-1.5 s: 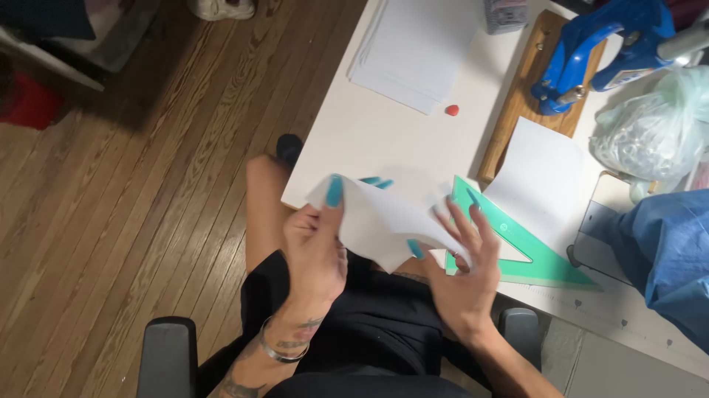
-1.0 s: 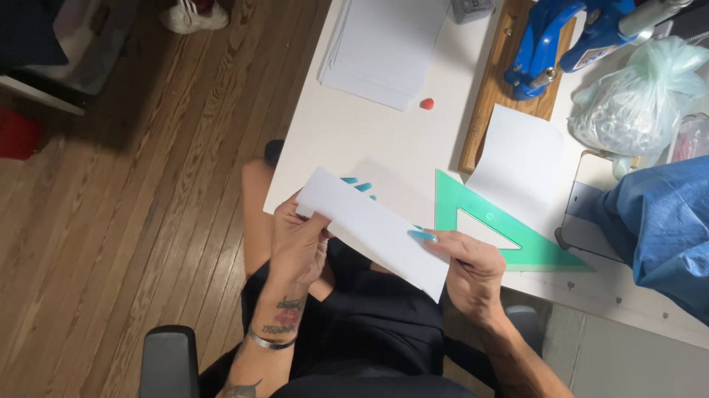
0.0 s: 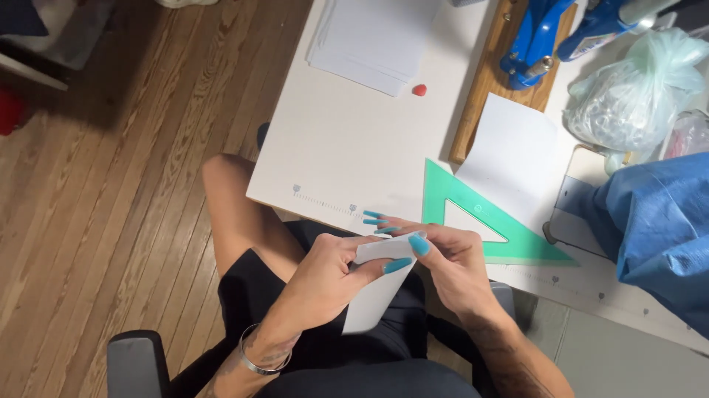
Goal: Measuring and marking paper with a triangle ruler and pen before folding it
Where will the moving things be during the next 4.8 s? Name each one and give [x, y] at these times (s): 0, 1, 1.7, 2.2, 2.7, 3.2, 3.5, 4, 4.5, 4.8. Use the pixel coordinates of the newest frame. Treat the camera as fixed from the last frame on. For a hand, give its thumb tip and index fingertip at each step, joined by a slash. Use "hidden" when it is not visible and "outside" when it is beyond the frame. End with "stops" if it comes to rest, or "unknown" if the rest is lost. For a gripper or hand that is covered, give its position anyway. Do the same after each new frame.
white paper sheet: [379, 282] [345, 279] [360, 276] [354, 277] [241, 315] [248, 319] [258, 326] [272, 335] [285, 328] [286, 327]
small red marking chalk: [420, 90] [420, 90] [420, 90] [420, 90] [420, 94] [390, 157] [355, 232] [342, 236] [356, 214] [358, 216]
left hand: [395, 262]/[410, 252] [354, 245]/[353, 265] [356, 254]/[355, 256] [349, 251]/[347, 245] [252, 229]/[264, 229] [290, 224]/[294, 236] [308, 231]/[312, 244] [317, 234]/[322, 247] stops
right hand: [414, 238]/[391, 236] [388, 243]/[387, 244] [401, 244]/[381, 240] [392, 244]/[378, 238] [411, 96]/[437, 68] [393, 155]/[412, 164] [365, 235]/[364, 231] [345, 232]/[361, 231] [353, 194]/[379, 221] [355, 196]/[381, 222]

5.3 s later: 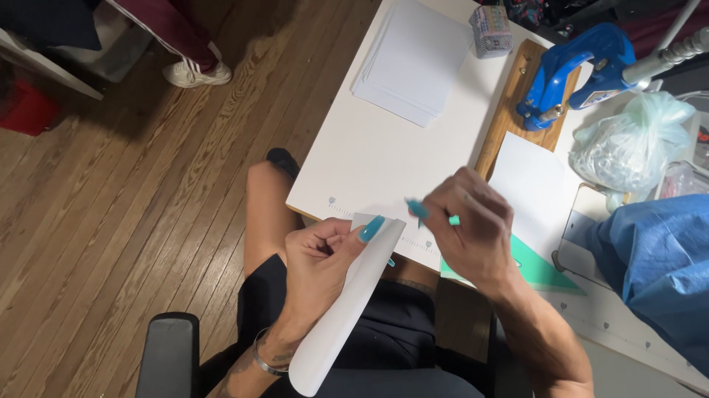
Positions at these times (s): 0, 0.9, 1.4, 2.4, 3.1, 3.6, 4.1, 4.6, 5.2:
white paper sheet: [346, 305] [375, 271] [432, 86] [380, 175] [393, 166] [393, 166] [393, 166] [387, 163] [392, 178]
green triangle ruler: [515, 263] [515, 263] [515, 263] [515, 263] [515, 263] [516, 261] [539, 316] [472, 262] [456, 274]
small red marking chalk: [412, 211] [470, 201] [552, 238] hidden [481, 319] [618, 316] hidden hidden hidden
left hand: [372, 231]/[373, 240] [368, 207]/[382, 214] [403, 84]/[399, 75] [371, 209]/[384, 182] [418, 278]/[435, 255] [466, 284]/[475, 288] [474, 325]/[484, 322] [359, 202]/[378, 181] [377, 189]/[381, 148]
right hand: [413, 193]/[432, 219] [490, 185]/[459, 208] [571, 233]/[535, 246] [484, 293]/[490, 292] [479, 309]/[466, 331] [619, 322]/[585, 323] [642, 384]/[654, 365] [542, 214]/[541, 223] [532, 230]/[526, 239]

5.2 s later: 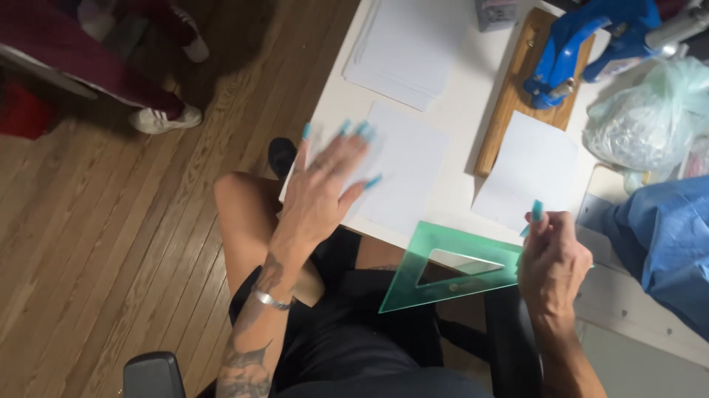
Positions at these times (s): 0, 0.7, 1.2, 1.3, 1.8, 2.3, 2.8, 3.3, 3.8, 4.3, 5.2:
white paper sheet: [390, 166] [394, 161] [396, 138] stops
green triangle ruler: [460, 265] [451, 263] [435, 240] [424, 238] [421, 232] [423, 242] [419, 236] [420, 231] stops
small red marking chalk: hidden hidden hidden hidden hidden hidden [503, 243] [483, 242] stops
left hand: [372, 179]/[373, 135] [375, 164]/[390, 129] [360, 181]/[371, 151] [374, 223]/[378, 183] [378, 235]/[381, 186] [383, 289]/[402, 234] [375, 255]/[395, 226] [381, 254]/[395, 225] stops
right hand: [541, 216]/[535, 225] [528, 216]/[524, 224] [513, 189]/[512, 202] [501, 190]/[503, 201] [502, 184]/[498, 195] [492, 192]/[491, 205] [508, 244]/[498, 244] [488, 241]/[484, 245] stops

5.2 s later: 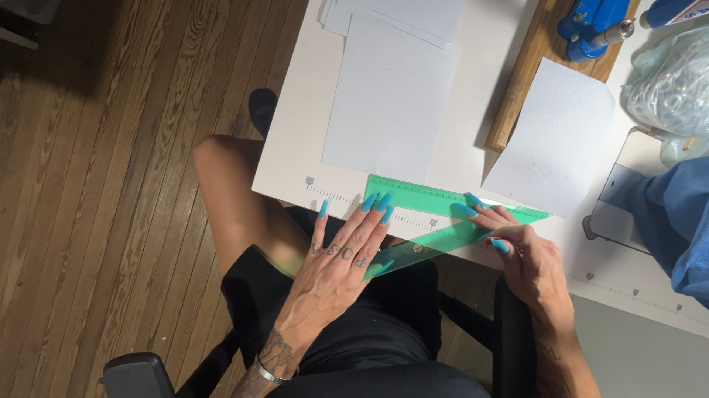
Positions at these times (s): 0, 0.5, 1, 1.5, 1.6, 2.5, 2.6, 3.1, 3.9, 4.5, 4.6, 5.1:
small red marking chalk: [490, 241] [489, 242] [490, 241] [490, 242] [490, 243] [485, 244] [484, 243] [485, 243] [482, 243] [482, 242] [483, 242] [446, 218]
left hand: [377, 256]/[388, 221] [379, 256]/[389, 221] [380, 261]/[389, 224] [376, 261]/[390, 224] [377, 263]/[390, 224] [373, 262]/[386, 223] [373, 261]/[386, 224] [367, 255]/[385, 224] [365, 258]/[384, 224] [366, 258]/[385, 223] [367, 258]/[384, 223] [357, 256]/[381, 226]
right hand: [495, 242]/[489, 240] [494, 242]/[488, 241] [501, 241]/[495, 233] [503, 244]/[495, 239] [501, 243]/[497, 237] [495, 241]/[489, 242] [494, 240]/[490, 240] [494, 240]/[488, 241] [492, 241]/[486, 237] [489, 238]/[488, 235] [491, 239]/[487, 235] [492, 208]/[485, 216]

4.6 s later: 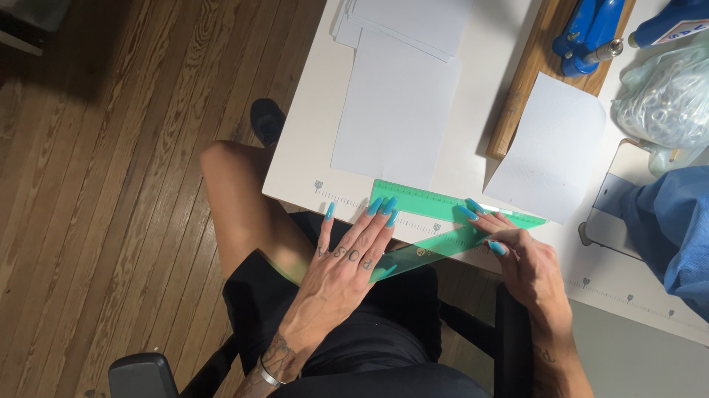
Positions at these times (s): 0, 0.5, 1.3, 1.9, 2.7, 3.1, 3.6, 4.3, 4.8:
green triangle ruler: [419, 226] [419, 228] [414, 231] [414, 233] [413, 231] [415, 236] [399, 221] stops
small red marking chalk: [486, 244] [451, 220] [397, 183] [397, 186] [397, 184] [433, 169] [434, 186] [451, 184] [449, 182]
left hand: [374, 260]/[392, 225] [365, 257]/[389, 228] [366, 261]/[381, 229] [366, 260]/[382, 228] [365, 259]/[381, 226] [360, 268]/[380, 234] [349, 260]/[360, 219] [364, 263]/[373, 221] [356, 256]/[374, 222]
right hand: [495, 241]/[490, 237] [496, 210]/[488, 218] [402, 175]/[416, 199] [399, 179]/[428, 197] [401, 178]/[425, 196] [442, 155]/[445, 196] [443, 171]/[446, 204] [459, 168]/[465, 205] [458, 166]/[463, 203]

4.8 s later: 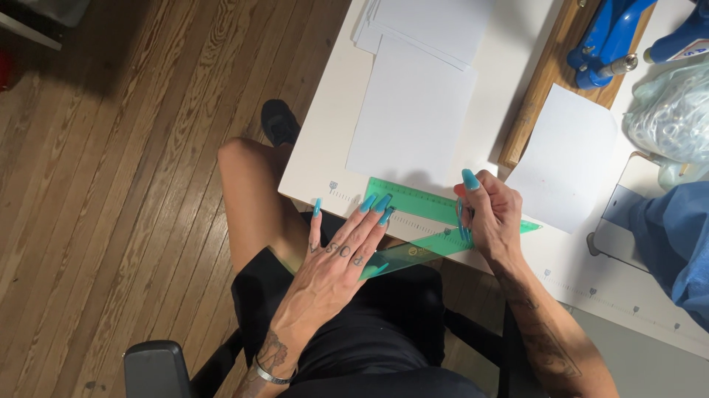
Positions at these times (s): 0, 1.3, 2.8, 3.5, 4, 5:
green triangle ruler: [412, 226] [411, 229] [407, 240] [411, 240] [413, 237] [517, 259]
small red marking chalk: [459, 189] [451, 189] [370, 183] [370, 184] [413, 152] hidden
left hand: [364, 258]/[384, 226] [370, 269]/[382, 228] [361, 263]/[373, 231] [363, 265]/[375, 233] [367, 269]/[380, 232] [375, 191]/[400, 149]
right hand: [468, 174]/[472, 211] [461, 173]/[468, 212] [375, 172]/[393, 195] [376, 171]/[391, 196] [423, 145]/[419, 156] [670, 268]/[653, 272]

